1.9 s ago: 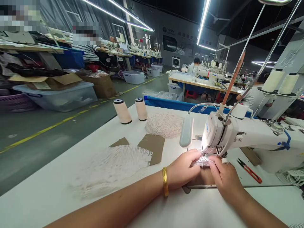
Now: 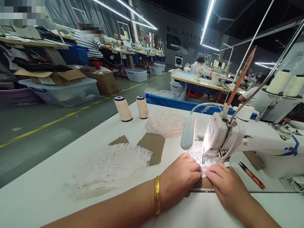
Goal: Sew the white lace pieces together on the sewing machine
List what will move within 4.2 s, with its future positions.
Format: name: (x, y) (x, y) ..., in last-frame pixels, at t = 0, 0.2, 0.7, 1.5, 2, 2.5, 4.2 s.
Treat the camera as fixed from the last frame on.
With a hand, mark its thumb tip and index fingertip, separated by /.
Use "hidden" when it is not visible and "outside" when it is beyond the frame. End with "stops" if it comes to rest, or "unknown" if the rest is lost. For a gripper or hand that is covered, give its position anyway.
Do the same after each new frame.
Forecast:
white lace piece: (201, 157) (201, 154) (200, 150) (198, 151) (202, 184) (204, 183) (199, 152)
left hand: (198, 176)/(203, 181) (199, 171)/(203, 176) (200, 165)/(201, 170) (198, 169)/(195, 161) (195, 172)/(192, 180) (200, 179)/(199, 182) unknown
right hand: (216, 177)/(205, 180) (217, 176)/(204, 172) (218, 174)/(204, 164) (216, 173)/(203, 167) (215, 181)/(205, 185) (216, 181)/(207, 185) (217, 173)/(205, 165)

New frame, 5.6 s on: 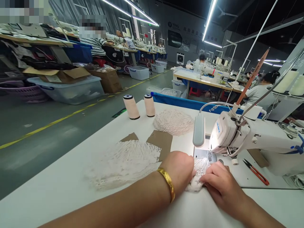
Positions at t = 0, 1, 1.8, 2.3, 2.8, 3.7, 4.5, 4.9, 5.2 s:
white lace piece: (198, 173) (199, 179) (195, 176) (203, 184) (197, 184) (200, 190) (201, 195) (203, 193) (205, 189)
left hand: (194, 169)/(188, 173) (207, 164)/(205, 167) (202, 157)/(195, 158) (214, 170)/(209, 174) (197, 157)/(195, 160) (209, 173)/(207, 180) (210, 171)/(205, 177) (203, 166)/(205, 166) (206, 171)/(205, 180)
right hand: (208, 181)/(200, 185) (207, 185)/(205, 187) (214, 186)/(212, 193) (205, 176)/(208, 184) (211, 178)/(206, 171) (211, 173)/(210, 175) (213, 170)/(213, 178) (214, 167)/(213, 170) (214, 168)/(210, 174)

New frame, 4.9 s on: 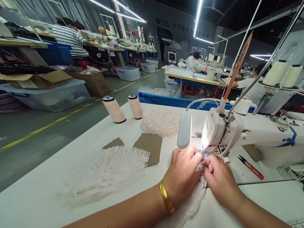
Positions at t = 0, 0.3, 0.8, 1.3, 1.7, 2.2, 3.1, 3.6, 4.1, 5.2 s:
white lace piece: (197, 195) (199, 190) (197, 183) (197, 180) (198, 167) (198, 162) (198, 159) (197, 156) (195, 152) (191, 162)
left hand: (196, 166)/(199, 167) (199, 172)/(198, 181) (199, 165)/(200, 171) (199, 164)/(200, 170) (201, 197)/(196, 183) unknown
right hand: (208, 166)/(207, 170) (208, 168)/(205, 174) (212, 166)/(203, 165) (213, 165)/(204, 164) (209, 172)/(204, 173) (208, 161)/(207, 168) (211, 171)/(205, 173) (213, 172)/(204, 172) (212, 167)/(204, 166) (210, 174)/(198, 160)

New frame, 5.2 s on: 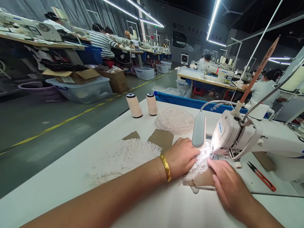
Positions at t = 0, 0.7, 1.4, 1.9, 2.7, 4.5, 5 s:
white lace piece: (199, 162) (200, 163) (211, 182) (215, 171) (215, 165) (204, 124) (191, 123)
left hand: (196, 159)/(196, 158) (196, 159)/(195, 160) (202, 168)/(204, 172) (206, 181)/(207, 184) (207, 178)/(208, 181) (212, 120)/(210, 119) unknown
right hand: (218, 176)/(207, 161) (212, 189)/(200, 184) (223, 179)/(215, 180) (224, 179)/(217, 183) (225, 178)/(215, 180) (221, 171)/(211, 166) (220, 173)/(211, 168)

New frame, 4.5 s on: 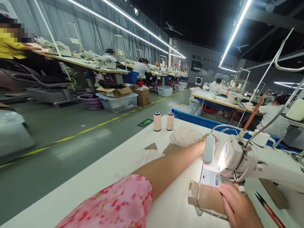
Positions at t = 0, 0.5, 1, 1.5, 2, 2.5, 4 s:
white lace piece: (212, 142) (201, 140) (188, 137) stops
white lace piece: (143, 160) (143, 160) (143, 160) (156, 174) outside (216, 223) (217, 221)
right hand: (227, 197)/(218, 188) (226, 198)/(217, 191) (227, 203)/(220, 194) (228, 203)/(220, 194) (224, 201)/(217, 194) (223, 204)/(225, 208) (223, 202)/(222, 209)

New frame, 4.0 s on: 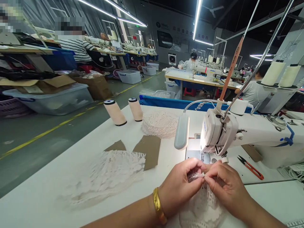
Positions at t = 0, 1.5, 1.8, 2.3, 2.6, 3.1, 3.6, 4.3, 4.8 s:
white lace piece: (202, 200) (206, 192) (207, 188) (208, 186) (203, 181) (204, 163) (204, 168) (204, 165) (206, 162)
left hand: (204, 178)/(204, 177) (199, 177)/(202, 174) (200, 175)/(202, 174) (201, 182)/(201, 176) (192, 190)/(192, 190) (197, 171)/(198, 172) unknown
right hand: (208, 177)/(208, 184) (210, 169)/(203, 169) (211, 166)/(203, 165) (213, 167)/(205, 166) (205, 205)/(206, 190) (213, 161)/(208, 162) (213, 167)/(211, 173) (209, 177)/(215, 186) (208, 169)/(204, 162)

